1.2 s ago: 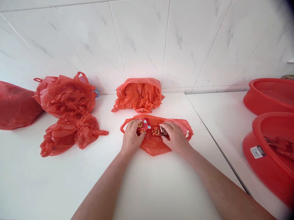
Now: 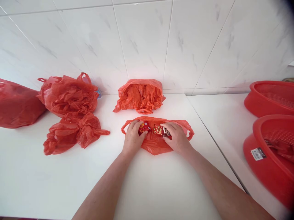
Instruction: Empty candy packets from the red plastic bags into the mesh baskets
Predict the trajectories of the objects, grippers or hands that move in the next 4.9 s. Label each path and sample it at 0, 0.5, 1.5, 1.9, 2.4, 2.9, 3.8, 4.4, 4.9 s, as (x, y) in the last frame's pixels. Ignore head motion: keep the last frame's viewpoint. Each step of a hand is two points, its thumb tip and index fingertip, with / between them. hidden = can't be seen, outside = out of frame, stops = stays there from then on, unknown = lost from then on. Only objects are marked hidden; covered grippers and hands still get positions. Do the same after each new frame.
right hand: (167, 136)/(160, 126) (167, 136)/(161, 125) (162, 140)/(163, 125) (162, 141)/(163, 124) (162, 141)/(162, 125) (162, 140)/(161, 125) (162, 139)/(160, 130) (163, 139)/(161, 130) (165, 134)/(164, 126)

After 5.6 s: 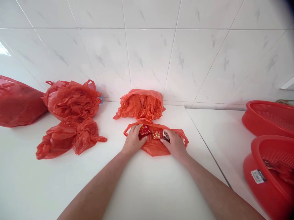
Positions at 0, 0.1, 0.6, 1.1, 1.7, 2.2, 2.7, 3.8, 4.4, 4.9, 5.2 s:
red and gold candy packet: (156, 135) (156, 135) (156, 135) (156, 135) (156, 135) (160, 138) (164, 136) (161, 133) (161, 134) (161, 137) (161, 137)
dark brown and white candy packet: (166, 136) (167, 136) (168, 137) (169, 136) (155, 141) (155, 143) stops
left hand: (145, 137)/(144, 125) (144, 137)/(144, 126) (143, 137)/(146, 133) (154, 152)/(157, 153) (158, 154)/(158, 158) (154, 149)/(158, 149) (153, 149)/(157, 149) (153, 150)/(156, 152) (153, 152)/(156, 151) (150, 145)/(153, 142) (138, 134)/(135, 125)
right hand: (163, 139)/(163, 131) (164, 139)/(164, 130) (166, 141)/(164, 132) (167, 139)/(165, 130) (160, 140)/(158, 131) (165, 144)/(160, 134) (168, 141)/(163, 136) (168, 139)/(161, 133) (171, 137)/(167, 132) (176, 133)/(174, 128) (178, 132)/(183, 124)

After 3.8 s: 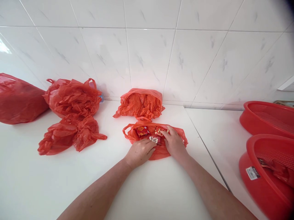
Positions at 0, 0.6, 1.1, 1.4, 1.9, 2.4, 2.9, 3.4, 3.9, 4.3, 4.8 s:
left hand: (152, 148)/(155, 149) (152, 150)/(155, 149) (149, 142)/(152, 139) (137, 132)/(134, 123) (132, 127)/(133, 129) (128, 126)/(129, 127) (132, 129)/(131, 126) (131, 129)/(129, 126) stops
right hand: (167, 138)/(160, 131) (170, 135)/(165, 130) (175, 132)/(172, 127) (177, 130)/(182, 123) (178, 133)/(181, 129) (179, 134)/(180, 130) (178, 134)/(180, 131) (177, 133)/(182, 137) stops

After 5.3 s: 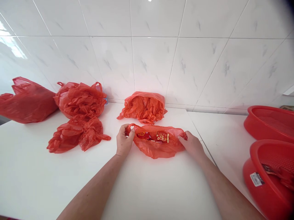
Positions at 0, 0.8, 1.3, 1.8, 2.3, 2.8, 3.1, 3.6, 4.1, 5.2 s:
red plastic bag with candy: (158, 141) (158, 141) (159, 141) (161, 142) (161, 141) (160, 141) (163, 140) (159, 138) (160, 139) (159, 152)
left hand: (133, 130)/(132, 127) (133, 130)/(132, 127) (132, 129)/(131, 127) (131, 130)/(133, 128) (138, 133)/(138, 132) (134, 129)/(131, 126) (134, 130)/(132, 125) (126, 127)/(127, 121) (147, 149)/(149, 130) (146, 133)/(148, 139)
right hand: (179, 136)/(186, 140) (182, 135)/(187, 141) (189, 131)/(193, 138) (192, 129)/(194, 135) (185, 131)/(184, 135) (189, 129)/(188, 134) (199, 127)/(198, 136) (190, 138)/(184, 125) (179, 150)/(174, 137) (174, 145)/(169, 130)

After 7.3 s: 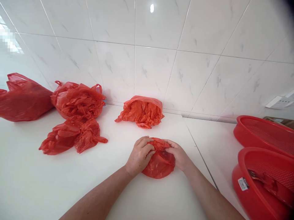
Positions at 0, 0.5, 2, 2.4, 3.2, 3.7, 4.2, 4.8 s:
red plastic bag with candy: (158, 159) (157, 149) hidden hidden hidden hidden hidden hidden
bunch of small tied red bags: (71, 136) (71, 136) (71, 136) (71, 136) (54, 149) outside hidden hidden
left hand: (153, 150)/(154, 151) (140, 140)/(140, 145) unknown
right hand: (165, 149)/(160, 143) (179, 140)/(176, 138) (157, 155)/(156, 149) (156, 155)/(155, 150) (157, 155)/(155, 150) (157, 155)/(155, 151) (156, 151)/(153, 144) (144, 138)/(143, 128)

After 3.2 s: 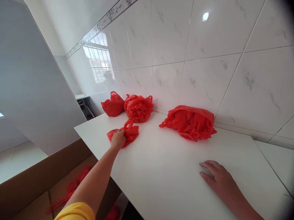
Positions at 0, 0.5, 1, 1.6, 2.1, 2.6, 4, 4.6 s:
bunch of small tied red bags: (124, 134) (79, 165) hidden hidden hidden hidden hidden hidden
empty red plastic bag: hidden hidden hidden hidden (187, 132) (193, 140) (193, 138) (207, 153)
left hand: (123, 137)/(126, 133) (77, 166)/(77, 168) unknown
right hand: (203, 172)/(200, 166) (203, 172)/(200, 166) (202, 167)/(198, 157) (187, 147)/(186, 137) (201, 156)/(197, 154) (219, 195)/(209, 187) (209, 170)/(211, 161) (207, 169)/(205, 159)

